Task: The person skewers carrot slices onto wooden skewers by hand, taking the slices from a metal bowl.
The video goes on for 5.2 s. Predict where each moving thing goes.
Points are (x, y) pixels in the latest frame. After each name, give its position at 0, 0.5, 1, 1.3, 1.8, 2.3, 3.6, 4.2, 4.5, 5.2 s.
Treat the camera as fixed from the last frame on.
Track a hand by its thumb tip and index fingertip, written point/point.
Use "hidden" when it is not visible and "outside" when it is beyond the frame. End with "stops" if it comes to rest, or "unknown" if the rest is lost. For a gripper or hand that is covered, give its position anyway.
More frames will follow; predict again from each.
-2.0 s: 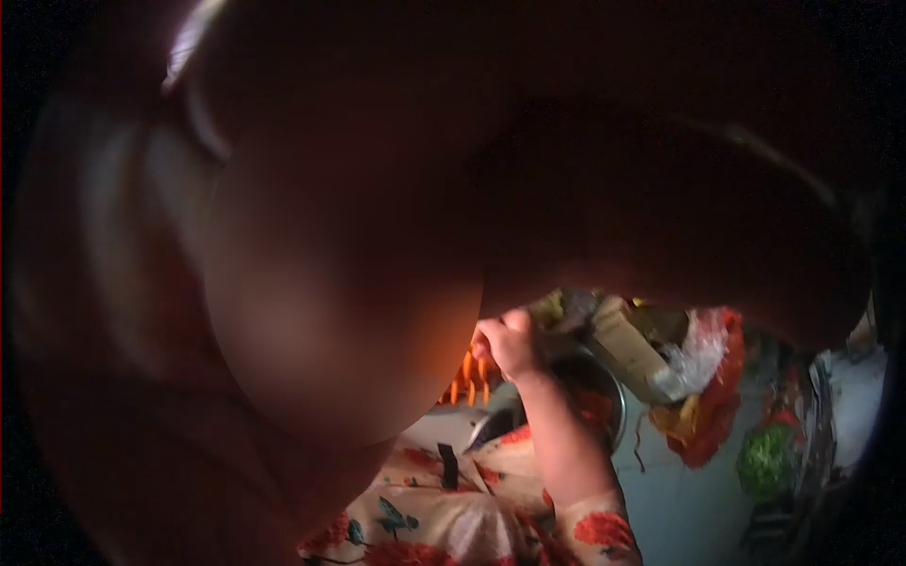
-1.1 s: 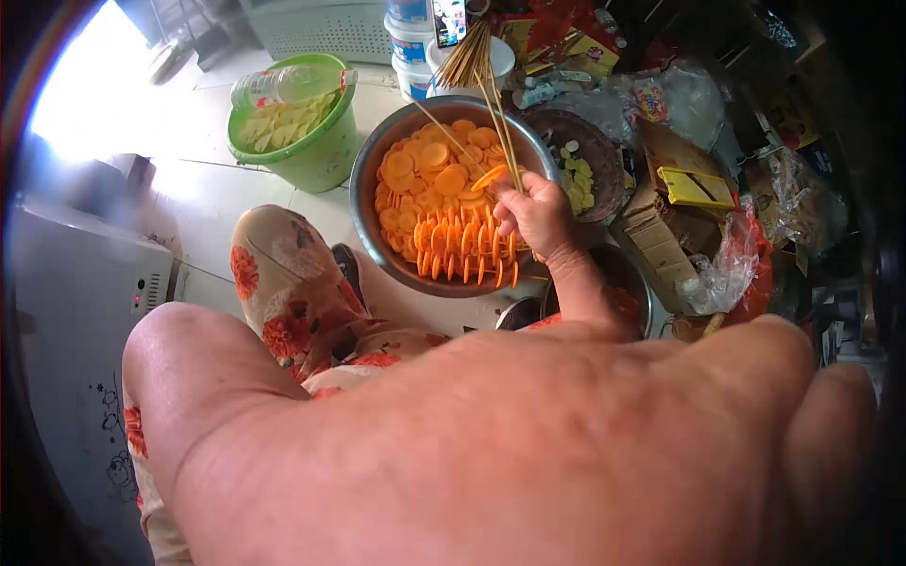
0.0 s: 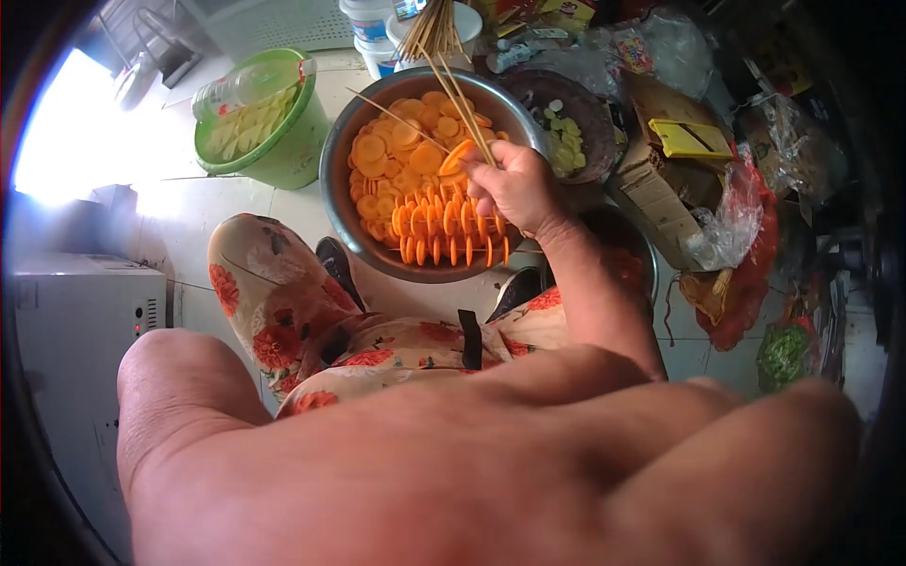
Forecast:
wooden skewer with carrot slices: (422, 134) (477, 96) (455, 100) (438, 111) (413, 123) (412, 123) (424, 118) (439, 102) (441, 100) (414, 119)
small bunch of bare wooden skewers: (466, 113) (525, 98) (503, 103) (488, 107) (466, 116) (467, 117) (462, 107) (483, 101) (486, 102) (463, 111)
round carrot slice: hidden hidden hidden (405, 130) (349, 75) (343, 72) (414, 96) (454, 113) (451, 109) (436, 135)
left hand: (332, 527)/(419, 442) (364, 130)/(386, 111) (422, 157)/(408, 147) (410, 137)/(399, 138) (347, 83)/(350, 79) (344, 77)/(341, 73) (407, 108)/(407, 101) (428, 127)/(430, 112) (424, 149)/(418, 132) (352, 79)/(355, 76)
right hand: (470, 161)/(469, 173) (514, 139)/(501, 139) (495, 136)/(484, 140) (481, 144)/(476, 153) (465, 157)/(460, 164) (466, 158)/(463, 166) (459, 149)/(456, 157) (476, 136)/(473, 144) (478, 135)/(476, 146) (466, 156)/(461, 165)

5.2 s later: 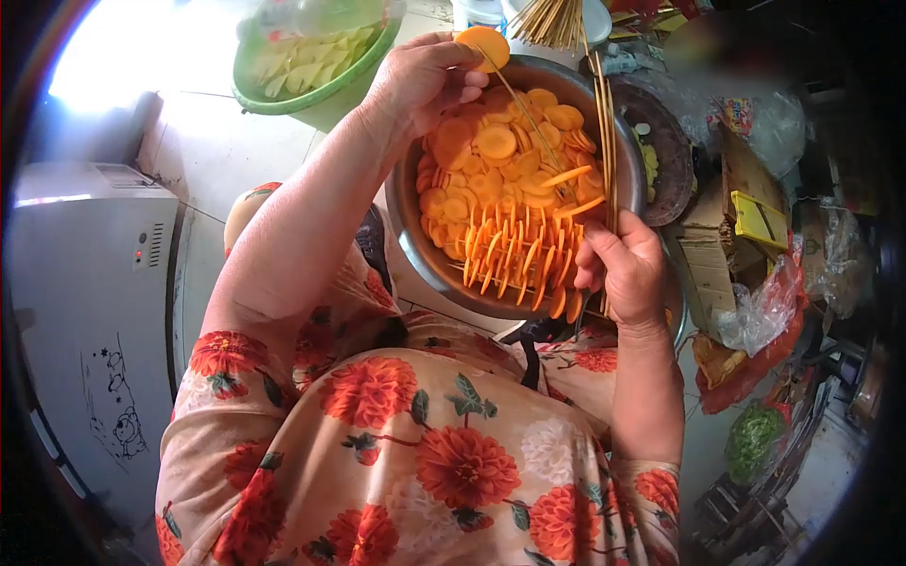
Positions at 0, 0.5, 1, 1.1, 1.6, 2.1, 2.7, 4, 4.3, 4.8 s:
wooden skewer with carrot slices: (545, 144) (537, 140) (559, 145) (560, 148) (567, 134) (565, 135) (570, 138) (586, 141) (572, 148) (537, 148)
small bunch of bare wooden skewers: (609, 163) (606, 164) (612, 161) (610, 160) (626, 147) (631, 138) (637, 138) (636, 165) (623, 164) (601, 169)
round carrot slice: (566, 177) (562, 179) (572, 164) (572, 160) (577, 157) (573, 160) (577, 163) (591, 158) (577, 165) (558, 177)
round carrot slice: (483, 50) (473, 39) (551, 122) (553, 130) (569, 117) (559, 119) (566, 120) (580, 122) (563, 132) (537, 145)
left hand: (472, 54)/(474, 49) (468, 45)/(467, 40) (537, 138)/(540, 124) (536, 147)/(544, 130) (544, 130)/(547, 113) (546, 133)/(541, 113) (550, 141)/(544, 111) (491, 149)/(488, 127) (482, 129)/(482, 119) (464, 55)/(465, 49)
right hand: (595, 221)/(583, 225) (591, 220)/(580, 225) (591, 210)/(582, 216) (591, 207)/(581, 213) (596, 207)/(584, 204) (591, 210)/(580, 207) (592, 213)/(582, 205) (612, 210)/(600, 206) (605, 215)/(592, 216) (585, 222)/(575, 224)

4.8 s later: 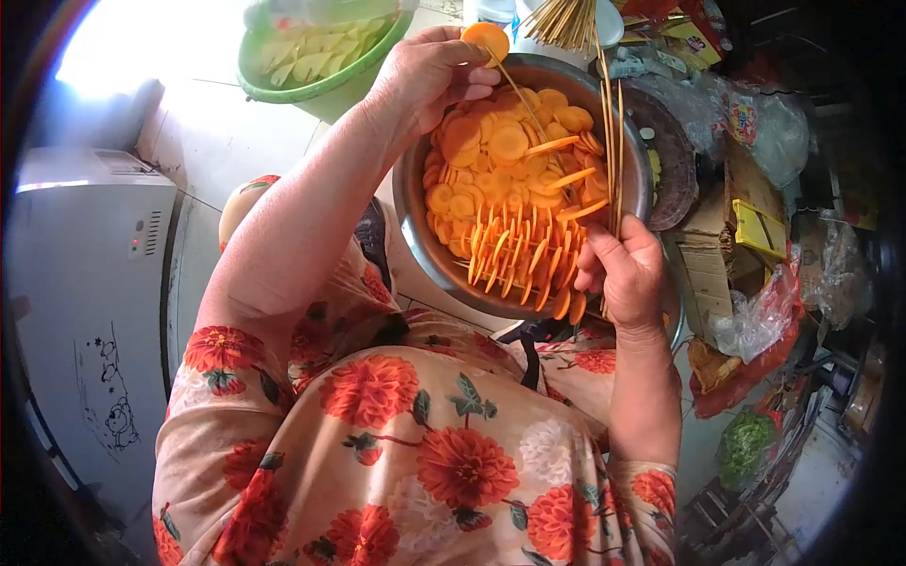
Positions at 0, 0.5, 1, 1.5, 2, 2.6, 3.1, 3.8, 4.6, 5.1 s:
wooden skewer with carrot slices: (552, 149) (552, 153) (552, 153) (568, 153) (581, 148) (570, 149) (573, 152) (587, 141) (579, 143) (574, 141)
small bunch of bare wooden skewers: (614, 173) (613, 177) (615, 176) (623, 170) (630, 166) (620, 164) (623, 165) (635, 163) (630, 161) (609, 156)
round carrot slice: (572, 178) (571, 184) (570, 182) (581, 169) (591, 160) (580, 160) (583, 162) (592, 156) (585, 150) (578, 150)
round carrot slice: (552, 146) (553, 150) (552, 147) (560, 139) (571, 131) (559, 127) (561, 122) (579, 117) (576, 119) (562, 121)
round carrot slice: (486, 44) (491, 45) (484, 40) (544, 100) (557, 103) (553, 101) (556, 103) (571, 94) (559, 94) (549, 101)
left hand: (482, 50)/(482, 44) (487, 52)/(477, 46) (484, 48)/(481, 44) (534, 111)/(534, 97) (534, 111)/(540, 93) (550, 142)/(540, 122) (547, 134)/(537, 121) (557, 147)/(555, 113) (562, 166)/(563, 136) (569, 190)/(563, 169)
right hand: (597, 225)/(586, 227) (597, 227)/(586, 231) (598, 226)/(585, 230) (603, 222)/(593, 228) (610, 212)/(599, 216) (598, 214)/(588, 219) (602, 217)/(591, 218) (611, 205)/(597, 207) (603, 207)/(593, 210) (591, 206)/(581, 205)

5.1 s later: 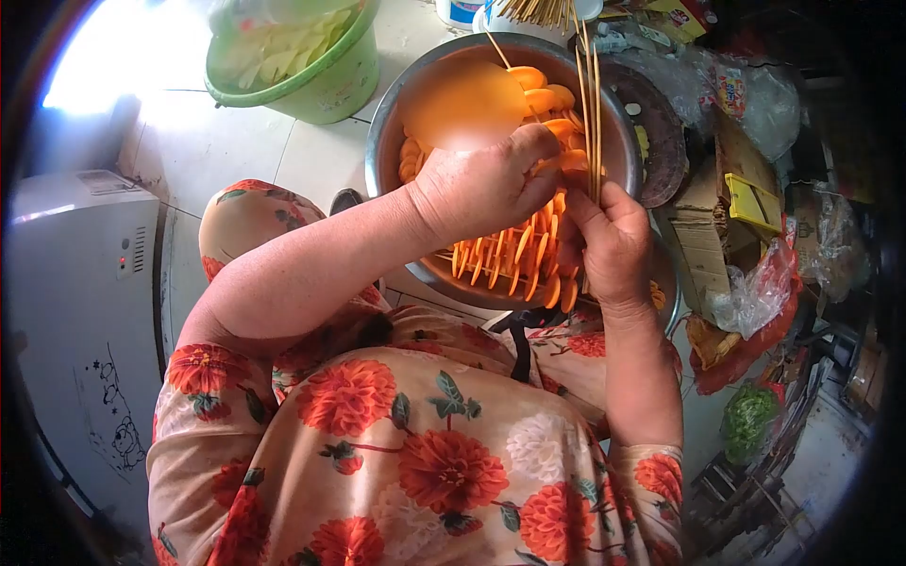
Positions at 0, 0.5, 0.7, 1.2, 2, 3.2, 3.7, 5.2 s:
wooden skewer with carrot slices: (552, 120) (575, 111) (592, 110) (566, 121) (558, 124) (531, 138) (537, 136) (555, 132)
small bunch of bare wooden skewers: (592, 134) (630, 136) (645, 141) (623, 144) (617, 145) (595, 153) (599, 149) (617, 151)
round carrot slice: (558, 130) (581, 124) (596, 123) (572, 137) (564, 140) (545, 156) (548, 149) (566, 148)
round carrot slice: (538, 100) (568, 92) (586, 90) (558, 104) (549, 107) (522, 124) (528, 120) (547, 117)
round carrot slice: (522, 79) (558, 68) (577, 67) (547, 81) (538, 84) (506, 102) (514, 98) (534, 94)
round carrot slice: hidden hidden hidden hidden hidden (457, 32) (502, 74) (521, 74)
left hand: (550, 174)/(543, 152) (529, 106)/(524, 92) (474, 60)/(465, 58) (479, 130)/(476, 113) (482, 130)/(477, 115) (454, 36)/(452, 31) (490, 81)/(486, 73) (483, 95)/(476, 85)
right hand: (575, 189)/(564, 189) (604, 184)/(587, 175) (618, 184)/(601, 169) (601, 196)/(589, 204) (595, 200)/(587, 219) (578, 214)/(568, 221) (579, 210)/(568, 217) (599, 206)/(587, 214)

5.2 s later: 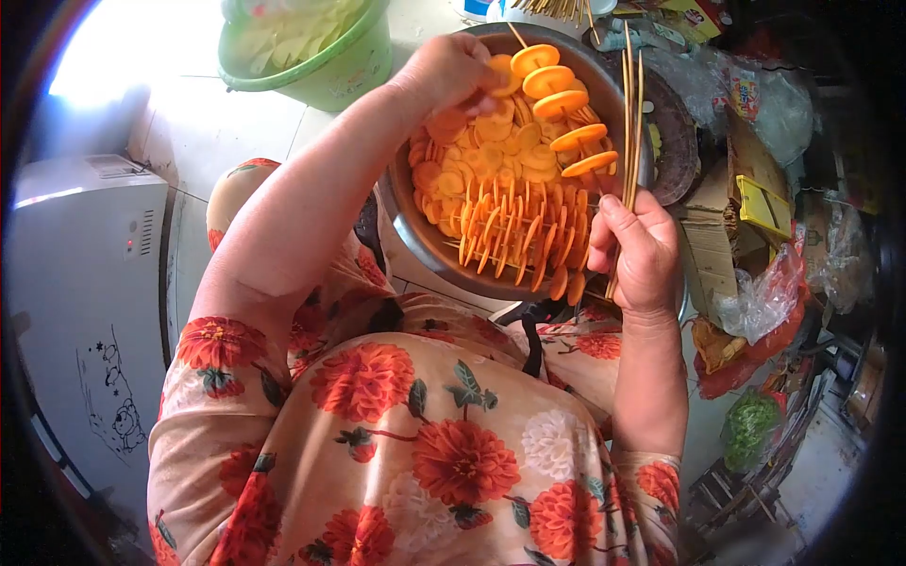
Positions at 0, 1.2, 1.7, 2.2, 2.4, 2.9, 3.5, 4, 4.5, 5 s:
wooden skewer with carrot slices: (569, 120) (570, 117) (588, 113) (618, 107) (617, 108) (594, 111) (559, 124) (556, 124) (559, 121) (598, 108)
small bunch of bare wooden skewers: (631, 141) (637, 138) (653, 135) (677, 145) (677, 147) (656, 140) (625, 144) (623, 142) (621, 141) (661, 141)
round carrot slice: (579, 137) (580, 136) (597, 130) (625, 124) (623, 126) (602, 128) (571, 141) (568, 142) (568, 140) (607, 127)
round carrot slice: (561, 105) (562, 101) (578, 94) (611, 88) (608, 89) (586, 94) (550, 107) (547, 107) (550, 105) (592, 92)
round carrot slice: (548, 82) (549, 78) (566, 71) (603, 63) (599, 64) (574, 71) (535, 85) (532, 86) (537, 84) (584, 69)
round carrot slice: (535, 61) (535, 56) (553, 49) (590, 40) (587, 43) (562, 49) (519, 62) (515, 63) (524, 60) (571, 49)
round carrot slice: hidden hidden hidden hidden hidden hidden (491, 21) (483, 17) (516, 40) (562, 29)
left hand: (496, 83)/(490, 73) (485, 86)/(490, 77) (488, 88)/(480, 79) (496, 87)/(502, 70) (489, 107)/(491, 84) (504, 108)/(504, 91) (478, 25)/(480, 22) (480, 15)/(480, 18) (501, 38)/(501, 42) (518, 106)/(508, 102)
right hand: (612, 197)/(600, 205) (614, 196)/(606, 211) (627, 193)/(613, 190) (652, 188)/(633, 167) (649, 192)/(630, 170) (633, 190)/(616, 179) (606, 203)/(597, 214) (601, 205)/(593, 216) (599, 197)/(590, 210) (633, 189)/(616, 176)

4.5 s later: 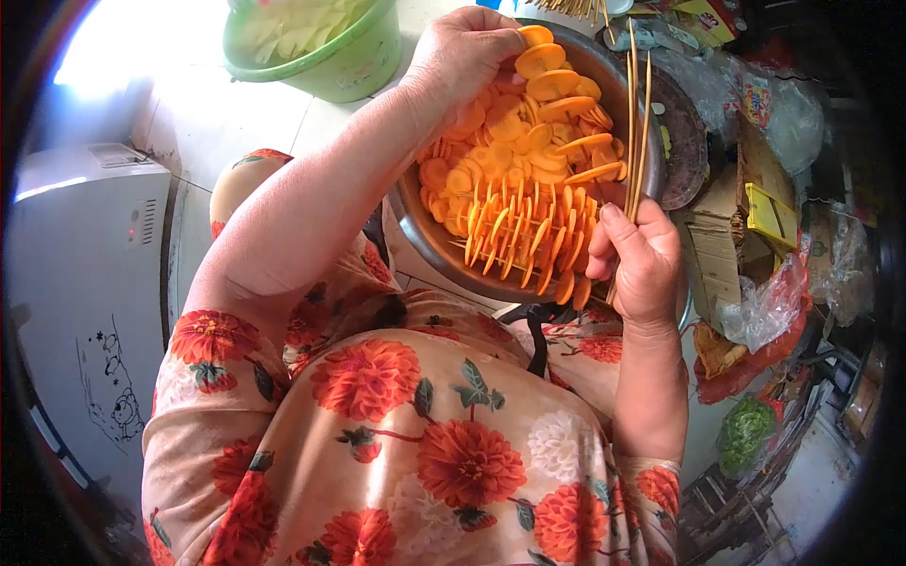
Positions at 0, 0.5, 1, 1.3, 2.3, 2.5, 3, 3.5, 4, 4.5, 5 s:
wooden skewer with carrot slices: (575, 125) (615, 114) (589, 124) (574, 120) (578, 124) (577, 123) (590, 145) (530, 277) (530, 270) stops
small bunch of bare wooden skewers: (637, 149) (677, 151) (656, 157) (650, 150) (646, 153) (645, 154) (674, 167) (601, 256) (605, 232) (645, 147) (607, 143)
round carrot slice: (583, 144) (623, 132) (599, 149) (590, 146) (589, 149) (588, 147) (616, 182) hidden hidden hidden hidden
round carrot slice: (566, 108) (610, 96) (580, 111) (569, 107) (571, 111) (570, 110) (591, 140) hidden hidden hidden hidden
round carrot slice: (553, 85) (602, 72) (567, 86) (554, 81) (558, 87) (557, 86) (574, 112) hidden hidden hidden hidden
round carrot slice: (541, 59) (590, 51) (552, 61) (539, 55) (543, 63) (541, 62) (552, 86) hidden hidden hidden hidden
round carrot slice: (532, 38) (582, 29) (539, 41) (525, 33) (530, 41) (530, 40) (532, 64) hidden hidden hidden hidden
round carrot slice: hidden hidden (513, 27) (501, 5) (524, 21) (522, 22) (508, 56) hidden hidden hidden hidden
round carrot slice: hidden hidden hidden hidden hidden hidden hidden hidden hidden (492, 96) (524, 68)
left hand: (517, 35)/(516, 39) (531, 106)/(521, 101) (518, 41)/(516, 43) (491, 7)/(493, 3) (506, 13)/(514, 17) (506, 13)/(516, 20) outside (484, 31)/(490, 29) (474, 97)/(475, 79) (483, 108)/(474, 90) (518, 69)/(518, 67)
right hand: (612, 204)/(602, 217) (647, 198)/(630, 183) (633, 216)/(617, 196) (625, 212)/(613, 222) (621, 214)/(610, 227) (619, 210)/(608, 223) (651, 241)/(635, 228) (626, 306)/(611, 297) (629, 287)/(620, 284) (651, 223)/(628, 221) (603, 204)/(590, 184)

